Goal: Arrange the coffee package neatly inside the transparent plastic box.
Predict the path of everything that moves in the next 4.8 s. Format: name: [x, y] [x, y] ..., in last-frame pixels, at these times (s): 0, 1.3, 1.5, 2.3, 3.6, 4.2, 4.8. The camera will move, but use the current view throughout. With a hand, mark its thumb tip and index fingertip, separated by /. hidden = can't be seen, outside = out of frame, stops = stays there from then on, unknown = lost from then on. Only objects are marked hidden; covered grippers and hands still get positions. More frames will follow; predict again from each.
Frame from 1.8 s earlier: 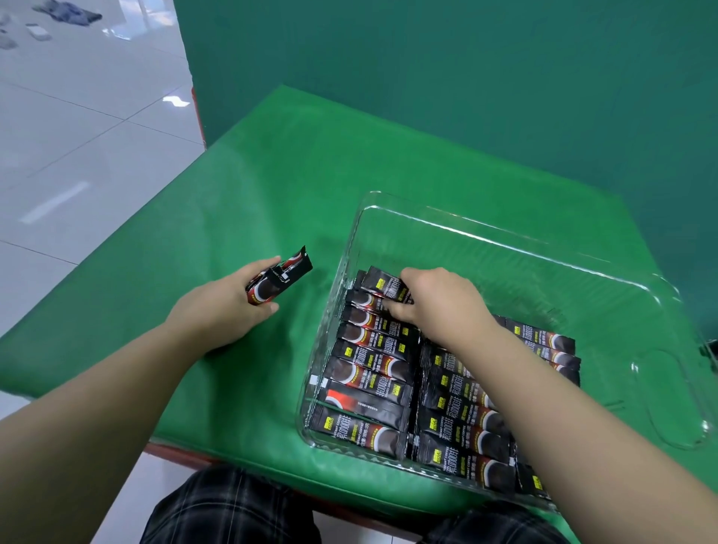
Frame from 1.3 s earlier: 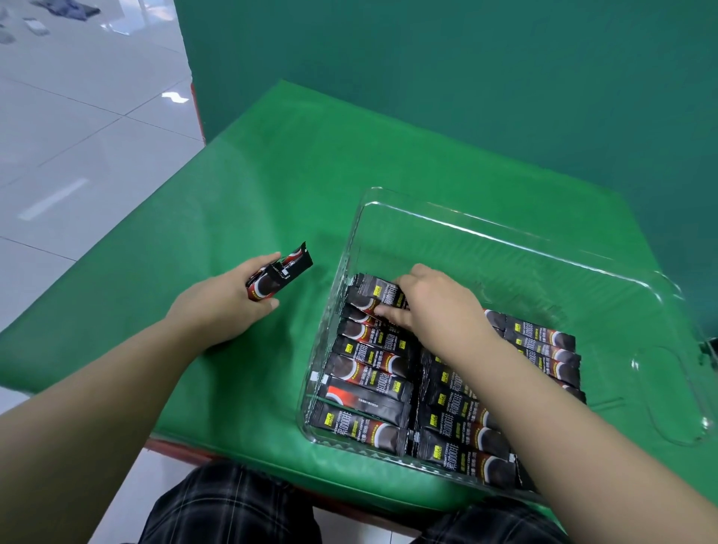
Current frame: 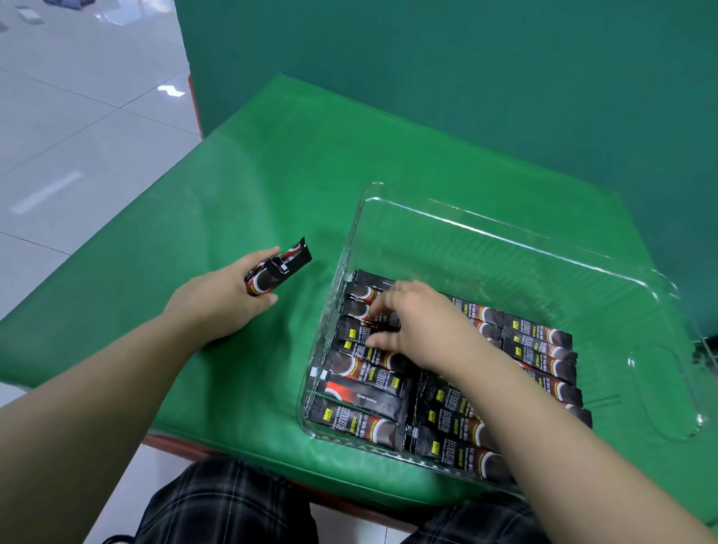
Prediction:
bunch of black coffee sachets: [267, 276] [260, 254] [293, 234] [335, 282] [238, 315] stops
black coffee sachet with yellow label: [370, 295] [386, 303] stops
black and red coffee sachet: hidden hidden hidden [469, 347] [394, 314] [373, 363] [373, 363]
black and red coffee sachet: hidden hidden hidden [397, 303] [401, 290] [417, 282] [374, 336]
black coffee sachet with yellow label: hidden hidden hidden [401, 302] [385, 284] [400, 273] [367, 334]
left hand: [274, 291]/[275, 244] [280, 269]/[286, 217] [326, 252]/[346, 179] [371, 321]/[396, 265] [273, 319]/[275, 282] [274, 318]/[275, 285] [271, 318]/[273, 288]
right hand: [362, 337]/[366, 307] [406, 295]/[401, 267] [386, 236]/[445, 169] [367, 343]/[391, 322] [392, 307]/[400, 308] [398, 291]/[411, 308] [368, 347]/[387, 364]

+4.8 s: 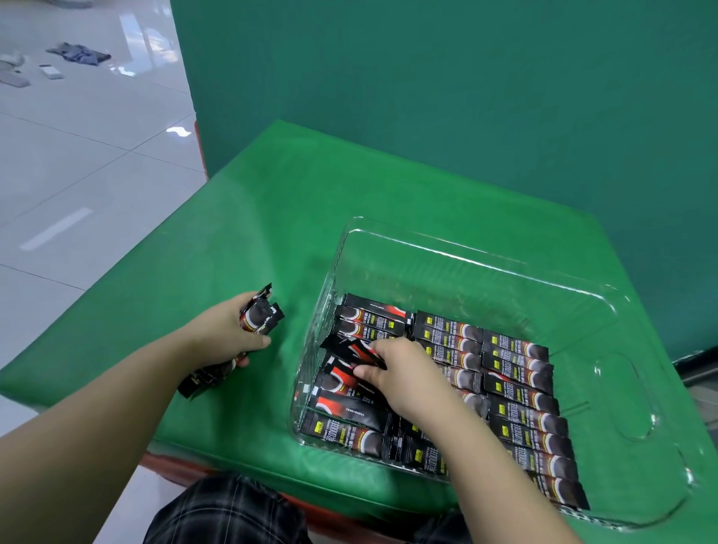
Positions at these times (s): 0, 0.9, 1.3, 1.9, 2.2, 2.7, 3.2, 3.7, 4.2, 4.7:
black and red coffee sachet: [359, 352] [350, 402] [348, 407] [348, 404] [343, 401] [349, 405] stops
black coffee sachet with yellow label: [353, 351] [371, 364] [366, 372] [352, 386] [353, 388] [347, 409] [340, 434] [339, 438] [350, 441] [350, 441]
left hand: [268, 340]/[270, 312] [270, 341]/[270, 308] [272, 340]/[269, 280] [271, 340]/[269, 286] stops
right hand: [355, 363]/[372, 378] [355, 367]/[376, 385] [350, 382]/[363, 367] [347, 406]/[349, 367] [347, 407]/[353, 372] [349, 418]/[345, 391] [365, 424]/[365, 403] [355, 430]/[356, 417] [407, 442]/[396, 414] [407, 414]/[388, 398]

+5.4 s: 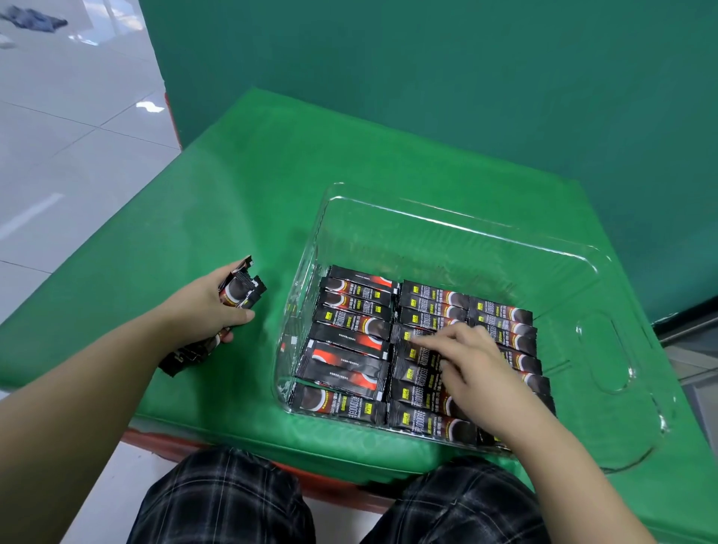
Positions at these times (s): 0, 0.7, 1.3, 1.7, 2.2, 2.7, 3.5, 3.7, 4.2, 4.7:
bunch of black coffee sachets: [219, 313] [218, 313] [219, 314] [223, 315] [206, 315] [303, 254] [353, 297] [357, 296] [338, 293] [299, 272]
black coffee sachet with yellow label: hidden hidden hidden hidden hidden hidden [424, 297] [428, 297] [420, 283] [378, 275]
left hand: [254, 314]/[251, 264] [253, 314]/[250, 267] [253, 315]/[252, 268] [256, 316]/[251, 260] [240, 312]/[228, 258] [334, 246]/[287, 88] [389, 293]/[377, 238] [387, 295]/[374, 236] [365, 283]/[358, 238] [342, 252]/[328, 165]
right hand: [441, 356]/[407, 332] [430, 350]/[429, 333] [389, 340]/[380, 314] [360, 329]/[359, 310] [369, 321]/[363, 299] [300, 329]/[306, 268] [364, 327]/[369, 341] [382, 321]/[387, 338] [381, 310]/[384, 303] [400, 275]/[393, 276]

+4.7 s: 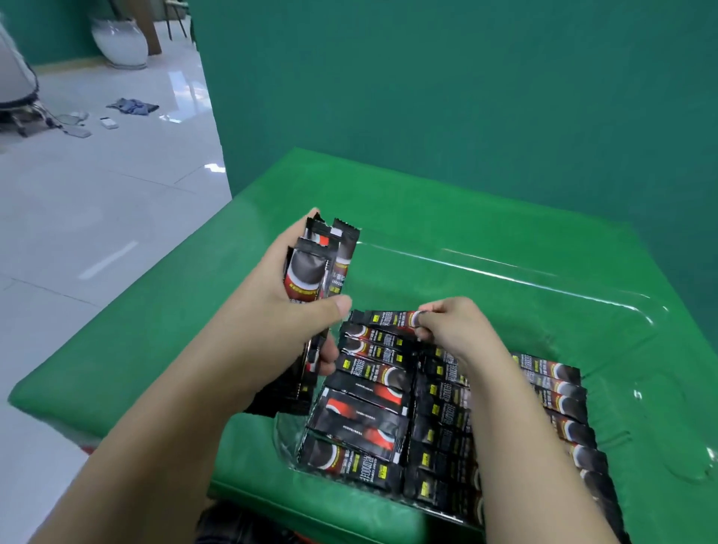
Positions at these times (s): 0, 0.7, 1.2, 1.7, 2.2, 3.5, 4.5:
bunch of black coffee sachets: [305, 314] [333, 374] [344, 405] [342, 418] stops
black coffee sachet with yellow label: [390, 320] [390, 370] stops
black coffee sachet with yellow label: [342, 258] [373, 335] [384, 372] [402, 338] [381, 335] [371, 330] [388, 378]
left hand: [349, 295]/[337, 211] [375, 351]/[345, 267] [380, 383]/[359, 322] [370, 389]/[362, 368] [373, 387]/[363, 358] [375, 388]/[366, 355] [376, 389]/[366, 363]
right hand: [421, 320]/[413, 322] [414, 318]/[399, 318] [368, 354]/[374, 349] [437, 330]/[431, 342] [401, 324]/[417, 306] [369, 332]/[373, 318] [374, 326]/[382, 334]

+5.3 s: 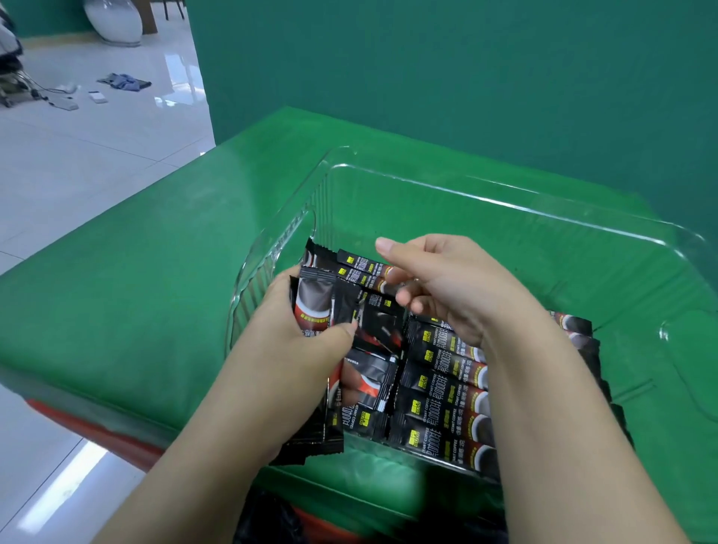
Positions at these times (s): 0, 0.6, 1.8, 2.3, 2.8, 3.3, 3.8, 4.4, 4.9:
bunch of black coffee sachets: [316, 350] [316, 348] [312, 348] [316, 349] [313, 352] [312, 352] [254, 352] [97, 343] [150, 342]
black and red coffee sachet: [379, 328] [381, 358] [374, 326] stops
black and red coffee sachet: hidden hidden hidden hidden [375, 283] [440, 242] [394, 296] [362, 306] [308, 294]
black coffee sachet with yellow label: hidden hidden hidden hidden [380, 303] [377, 309] [377, 309] [372, 316] [347, 310]
left hand: [357, 315]/[345, 291] [352, 316]/[339, 294] [344, 314]/[335, 303] [356, 318]/[345, 297] [349, 321]/[341, 308] [350, 318]/[343, 308] [320, 320]/[319, 234] [121, 279]/[31, 205] [183, 292]/[120, 228]
right hand: [370, 244]/[391, 263] [375, 375]/[368, 357] [380, 316]/[382, 315] [357, 284]/[367, 295] [399, 241]/[408, 256] [430, 211]/[451, 237] [397, 305]/[384, 287] [385, 316]/[362, 284] [359, 305]/[376, 281]

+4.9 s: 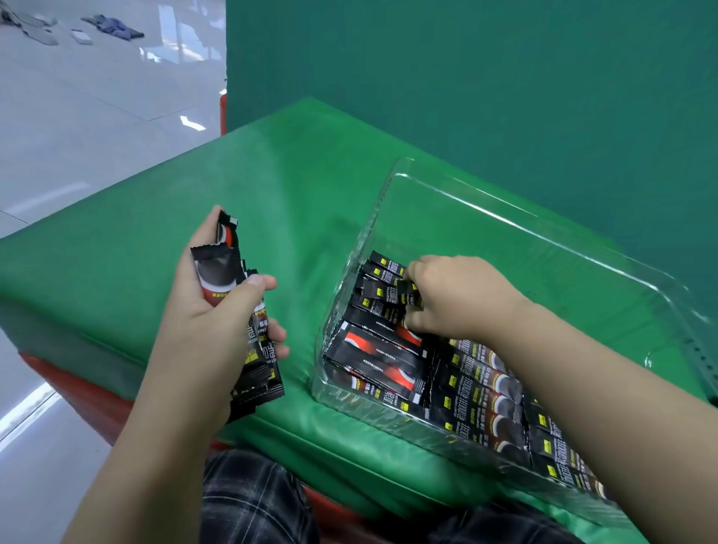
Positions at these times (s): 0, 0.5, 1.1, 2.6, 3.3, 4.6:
bunch of black coffee sachets: [236, 316] [235, 314] [244, 316] [249, 317] [254, 321] [269, 318]
left hand: [263, 273]/[231, 205] [261, 273]/[226, 205] [273, 279]/[243, 210] [277, 280]/[249, 211] [285, 284]/[258, 216] [310, 283]/[264, 237]
right hand: [399, 306]/[416, 285] [433, 300]/[436, 296] [434, 320]/[437, 311] [399, 320]/[398, 301] [376, 338]/[378, 287] [288, 274]/[296, 248]

